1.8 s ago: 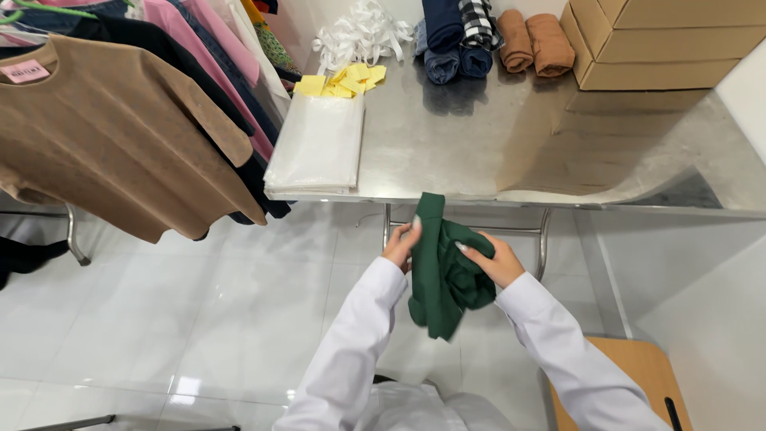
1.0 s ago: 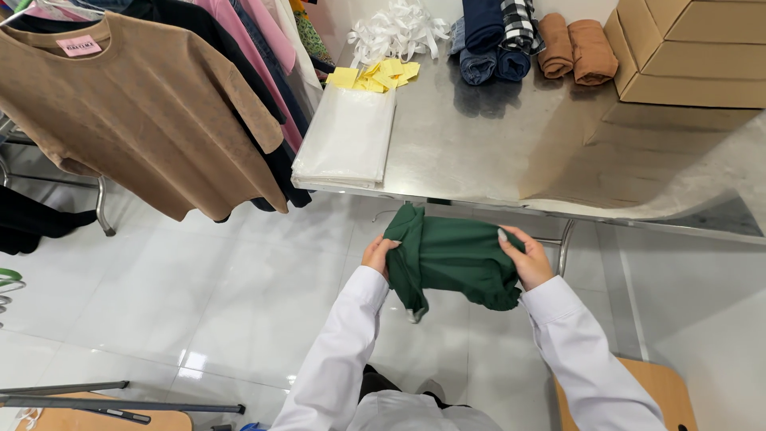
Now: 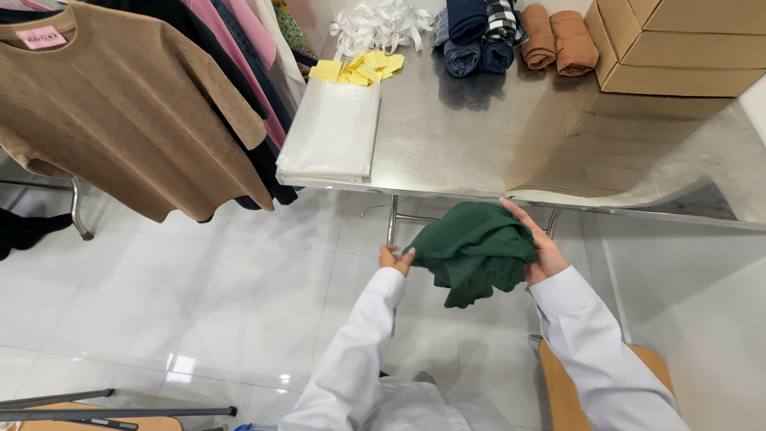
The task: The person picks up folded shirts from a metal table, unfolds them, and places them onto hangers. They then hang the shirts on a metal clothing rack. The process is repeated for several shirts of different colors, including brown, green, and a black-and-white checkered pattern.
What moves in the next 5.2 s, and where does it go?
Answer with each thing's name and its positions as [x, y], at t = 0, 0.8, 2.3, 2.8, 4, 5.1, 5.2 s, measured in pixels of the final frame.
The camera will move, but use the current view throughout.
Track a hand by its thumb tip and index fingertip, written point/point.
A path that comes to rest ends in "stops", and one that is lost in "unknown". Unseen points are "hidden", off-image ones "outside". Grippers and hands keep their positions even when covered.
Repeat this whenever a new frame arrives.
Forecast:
dark green shirt: [472, 249] [439, 266] [264, 330] [168, 375] [91, 401] [263, 331] [284, 324]
silver wire hanger: hidden hidden hidden hidden outside [135, 262] [170, 252]
left hand: [413, 250]/[396, 247] [438, 221]/[427, 232] [165, 321]/[154, 319] [66, 355]/[72, 346] [22, 316]/[38, 309] [168, 274]/[201, 278] [198, 269]/[225, 277]
right hand: [520, 227]/[507, 200] [502, 265]/[497, 246] [309, 260]/[311, 257] [211, 247]/[209, 256] outside/[16, 340] [291, 228]/[306, 256] [310, 241]/[323, 261]

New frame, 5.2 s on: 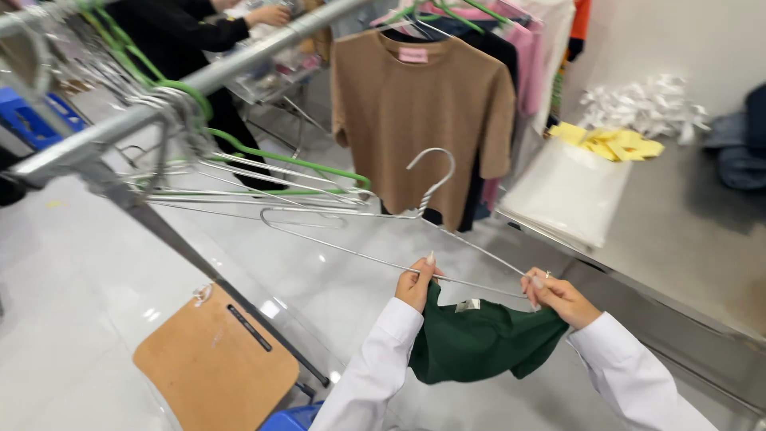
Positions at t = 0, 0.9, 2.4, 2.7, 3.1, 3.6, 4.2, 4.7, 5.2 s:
dark green shirt: [479, 342] [541, 362] [546, 369] [569, 359] [622, 354] [573, 341] [536, 332] [510, 315] [462, 243]
silver wire hanger: [409, 235] [714, 291] [675, 331] [676, 328] [671, 316] [651, 308] [587, 278] [538, 250] [461, 132]
left hand: [431, 259]/[443, 275] [479, 331]/[469, 325] [531, 328]/[510, 308] [516, 312]/[508, 305] [547, 304]/[550, 298] [541, 294]/[537, 289] [492, 267]/[492, 266] [459, 251]/[459, 251] [413, 155]/[407, 136]
right hand: [533, 282]/[534, 306] [726, 288]/[671, 289] [649, 312]/[656, 352] [663, 312]/[681, 339] [645, 292]/[674, 313] [630, 283]/[656, 304] [652, 292]/[641, 281] [602, 257]/[594, 250] [530, 165]/[527, 166]

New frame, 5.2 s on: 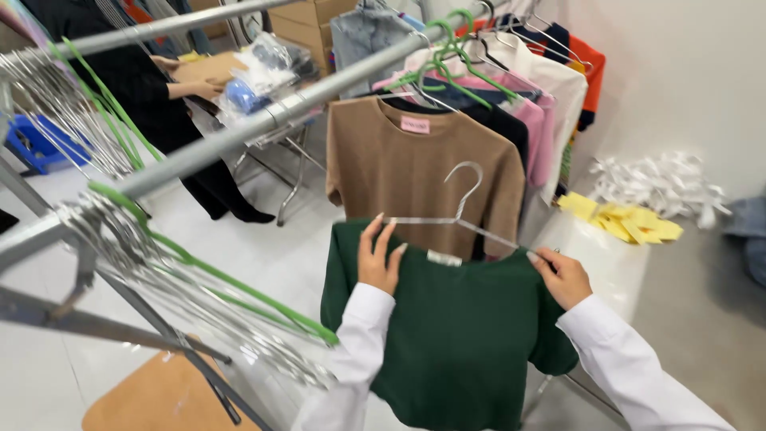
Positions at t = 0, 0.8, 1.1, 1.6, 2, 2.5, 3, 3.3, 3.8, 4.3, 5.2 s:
dark green shirt: [452, 335] [403, 207] [379, 194] stops
rust brown shirt: outside outside outside outside outside outside outside outside outside outside [672, 316]
silver wire hanger: [455, 230] [398, 111] [387, 106] stops
left hand: [400, 243]/[394, 223] [375, 213]/[377, 206] [386, 220]/[388, 214] [500, 265]/[501, 256] [610, 316]/[611, 306] [719, 290]/[715, 284] [752, 291]/[727, 292] outside outside outside [673, 293]/[619, 283]
right hand: [532, 256]/[528, 255] [471, 142]/[472, 139] [501, 169]/[511, 157] outside outside outside outside outside outside outside [688, 356]/[669, 346]

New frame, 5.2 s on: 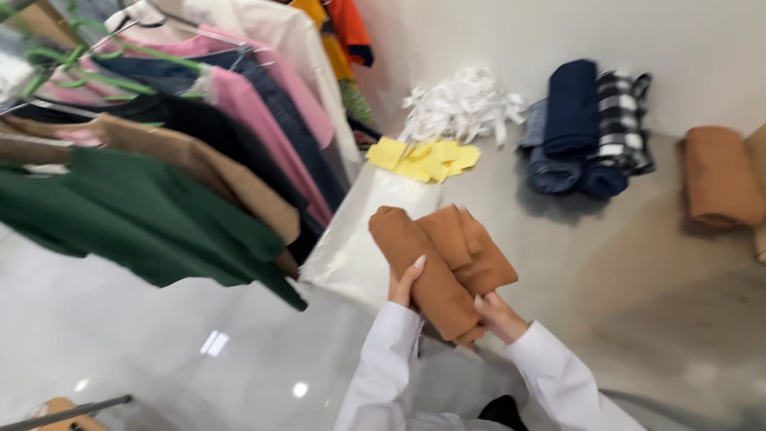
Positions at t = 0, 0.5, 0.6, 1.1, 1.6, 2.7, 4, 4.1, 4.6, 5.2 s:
rust brown shirt: [440, 269] [401, 313] [410, 322] [460, 364] [497, 385] outside outside outside outside outside
left hand: [426, 252]/[402, 243] [384, 288]/[379, 277] [389, 294]/[386, 286] [416, 346]/[408, 334] [394, 358]/[405, 346] [422, 418]/outside outside/[438, 419] outside/[446, 425] outside outside
right hand: [470, 297]/[467, 285] [405, 299]/[425, 286] [424, 304]/[434, 288] [529, 312]/[514, 298] [610, 354]/[598, 335] outside/[472, 382] outside outside outside/[461, 414] outside

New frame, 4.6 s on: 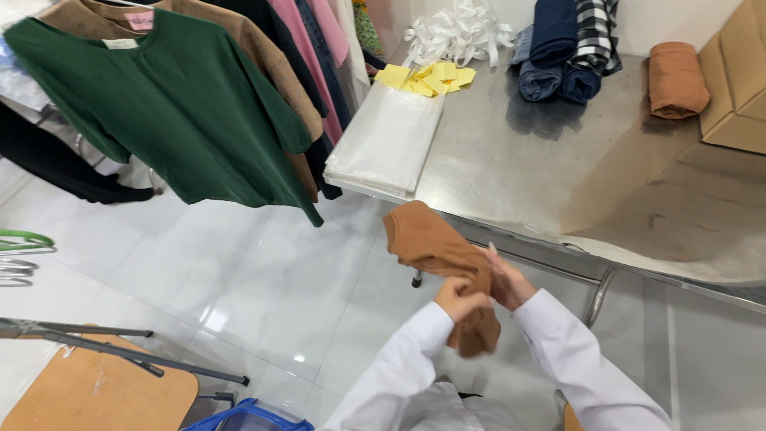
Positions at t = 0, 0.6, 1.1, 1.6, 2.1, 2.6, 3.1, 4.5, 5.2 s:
rust brown shirt: [449, 263] [424, 293] [464, 269] [453, 239] [446, 284] [440, 261] [320, 282] [112, 325] [110, 323]
left hand: [491, 305]/[485, 302] [440, 249]/[439, 283] [456, 248]/[450, 253] [479, 271]/[472, 272] [447, 244]/[430, 241] [342, 243]/[339, 242] [230, 270]/[229, 267] [72, 287]/[77, 286] [60, 294]/[60, 291]
right hand: [490, 249]/[466, 242] [444, 255]/[436, 258] [465, 266]/[456, 262] [457, 243]/[453, 227] [450, 243]/[447, 254] [510, 199]/[501, 205] [409, 206]/[406, 203] [90, 217]/[73, 207] [102, 209]/[123, 227]

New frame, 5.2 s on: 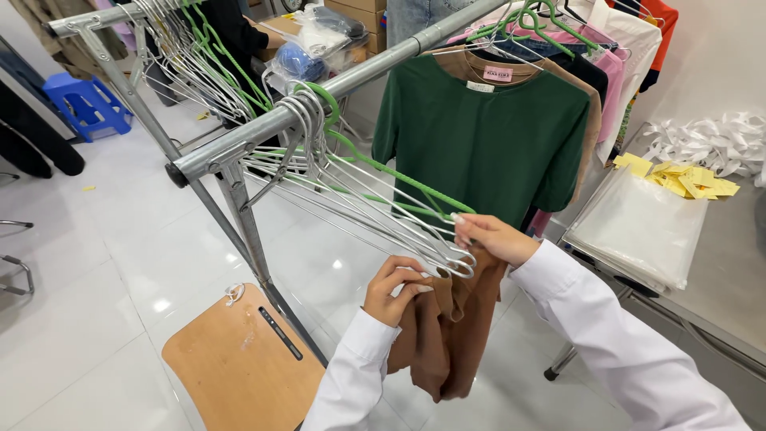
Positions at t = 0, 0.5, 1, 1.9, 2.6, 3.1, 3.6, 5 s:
rust brown shirt: [445, 326] [463, 328] [563, 379] outside outside [707, 426] outside [691, 429]
silver wire hanger: [353, 174] [356, 153] [548, 240] outside outside outside outside outside
left hand: [427, 284]/[425, 281] [444, 281]/[443, 283] [520, 292]/[517, 291] [693, 401]/[660, 393] [590, 345]/[584, 339] [570, 325]/[567, 327] [579, 331]/[576, 335] [602, 333]/[599, 328]
right hand: [455, 219]/[463, 240] [490, 209]/[493, 230] [677, 320]/[669, 346] outside outside outside outside outside

